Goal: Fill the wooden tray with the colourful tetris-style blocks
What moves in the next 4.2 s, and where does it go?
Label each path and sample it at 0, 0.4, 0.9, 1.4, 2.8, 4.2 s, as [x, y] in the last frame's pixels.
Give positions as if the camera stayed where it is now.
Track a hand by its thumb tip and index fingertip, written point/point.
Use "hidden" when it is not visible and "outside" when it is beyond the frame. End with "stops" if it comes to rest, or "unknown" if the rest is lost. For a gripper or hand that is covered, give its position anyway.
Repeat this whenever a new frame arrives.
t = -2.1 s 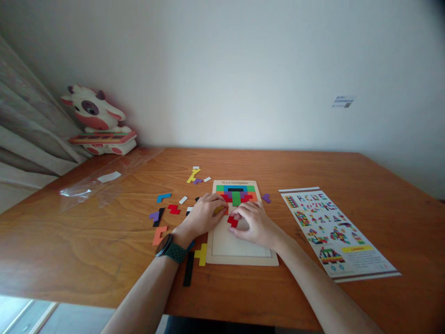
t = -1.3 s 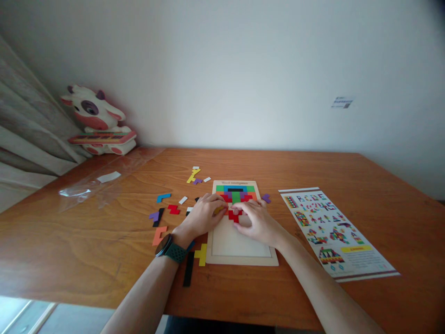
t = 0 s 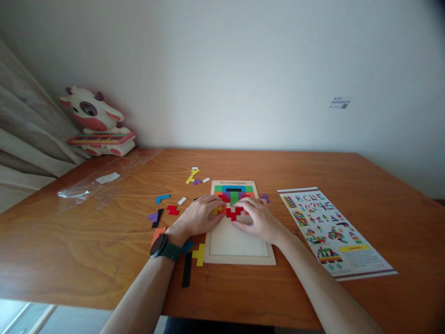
left hand: [223, 215]/[228, 207] [222, 213]/[228, 212] [220, 213]/[229, 206] [225, 220]/[236, 217] [223, 209]/[223, 201] [158, 222]/[153, 218]
right hand: [234, 221]/[234, 209] [234, 221]/[235, 216] [234, 218]/[236, 214] [236, 215]/[238, 211] [256, 197]/[256, 194] [254, 192]/[255, 193]

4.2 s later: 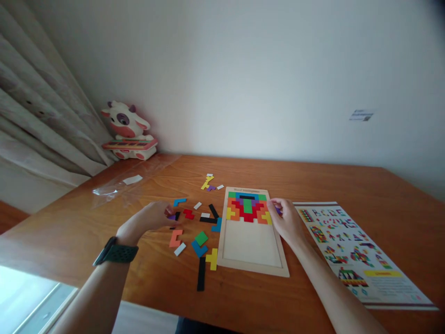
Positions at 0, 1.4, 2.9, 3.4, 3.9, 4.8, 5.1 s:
purple T-shaped block: [172, 216] [203, 209] [206, 212] stops
orange U-shaped block: [175, 238] [175, 238] [175, 239] [177, 229] [220, 206] [244, 218] [244, 217]
left hand: [176, 223]/[171, 220] [201, 212]/[207, 207] [170, 253]/[176, 233] [180, 237]/[173, 233] [228, 211]/[222, 217] [243, 217]/[240, 219] [240, 211]/[238, 214]
right hand: [269, 203]/[270, 203] [268, 204]/[269, 204] [270, 204]/[270, 204] [269, 204]/[269, 204] [268, 205]/[267, 204] [242, 225]/[241, 214] [245, 223]/[242, 213]

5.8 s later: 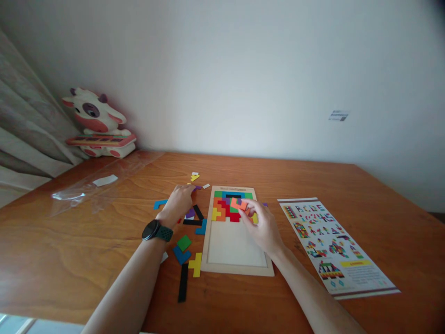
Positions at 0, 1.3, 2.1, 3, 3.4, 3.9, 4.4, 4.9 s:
orange U-shaped block: [239, 204] [246, 201] [246, 201] [265, 198] [264, 201] stops
yellow T-shaped block: hidden [190, 195] hidden [189, 198] [186, 198] [232, 221] [227, 224] [225, 224]
yellow T-shaped block: [195, 177] [195, 177] [194, 179] [191, 189] stops
left hand: [189, 196]/[199, 191] [188, 197]/[193, 192] [196, 190]/[199, 183] [186, 201]/[188, 201] [187, 198]/[192, 198] [228, 220]/[230, 220] [220, 215]/[223, 215] [220, 216]/[223, 214]
right hand: [243, 212]/[241, 202] [250, 207]/[250, 199] [249, 208]/[251, 198] [264, 200]/[268, 198] [263, 201]/[269, 199] [234, 222]/[230, 218] [231, 229]/[227, 236] [226, 232]/[225, 232]

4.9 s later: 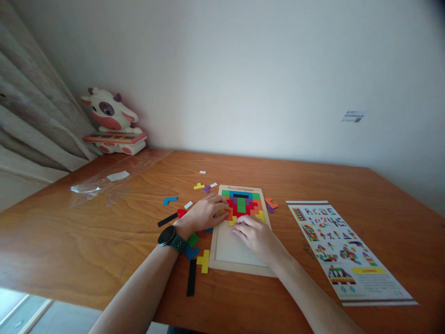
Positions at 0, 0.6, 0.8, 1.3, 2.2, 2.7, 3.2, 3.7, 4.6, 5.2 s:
yellow T-shaped block: [199, 186] [199, 186] [199, 186] [199, 186] [203, 192] [202, 191] [201, 194] [201, 189] [246, 208] [253, 203]
left hand: [228, 214]/[230, 213] [228, 213]/[229, 212] [227, 213]/[230, 212] [227, 212]/[230, 210] [200, 194]/[203, 193] [200, 195]/[203, 191] [203, 194]/[204, 191] [201, 192]/[204, 188] [242, 211]/[240, 211] [239, 227]/[239, 213]
right hand: [233, 230]/[232, 230] [235, 233]/[228, 230] [235, 231]/[230, 229] [234, 228]/[231, 226] [257, 205]/[255, 205] [258, 206]/[256, 207] [258, 205]/[256, 207] [260, 205]/[257, 206] [247, 214]/[247, 211] [256, 205]/[254, 203]

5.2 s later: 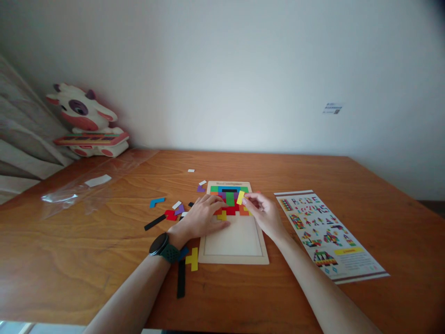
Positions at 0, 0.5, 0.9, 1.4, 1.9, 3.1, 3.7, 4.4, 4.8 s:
yellow T-shaped block: [241, 198] [239, 202] [238, 219] stops
left hand: [228, 223]/[228, 209] [228, 223]/[228, 209] [227, 223]/[227, 209] [228, 223]/[227, 210] [226, 219]/[226, 208] [199, 195]/[202, 192] stops
right hand: [243, 200]/[242, 198] [242, 204]/[239, 200] [240, 219]/[234, 215] [237, 227]/[234, 214] [237, 223]/[234, 210] [181, 249]/[180, 249] [181, 250]/[177, 252] [177, 256]/[175, 252] [178, 258]/[174, 251]

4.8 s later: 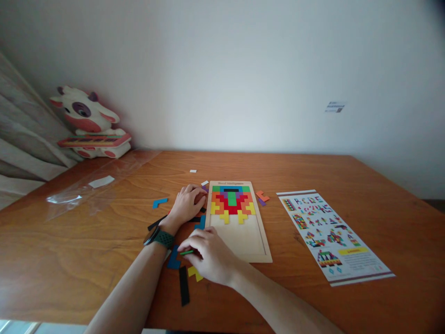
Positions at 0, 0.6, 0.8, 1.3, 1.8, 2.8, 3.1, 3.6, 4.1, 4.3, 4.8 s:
orange U-shaped block: [263, 196] [263, 196] [263, 196] [263, 196] [263, 196] [261, 196] [261, 196] [268, 193] [250, 204] [254, 200] [250, 203]
green square block: [186, 252] [237, 216] [233, 219] [234, 226] [234, 218] stops
left hand: [204, 196]/[206, 194] [204, 197]/[207, 194] [203, 196]/[207, 194] [204, 197]/[206, 194] [204, 197]/[207, 194] [205, 196]/[207, 194] [206, 196]/[209, 195] [217, 200]/[221, 198] [221, 210]/[227, 209] stops
right hand: [182, 257]/[178, 251] [240, 215]/[231, 213] [238, 221]/[234, 223] [233, 233]/[231, 225] [234, 223]/[232, 213] [257, 201]/[252, 198] [263, 199]/[261, 196] [273, 195]/[270, 189] [258, 201]/[255, 199] [258, 202]/[254, 197] [257, 204]/[251, 200]

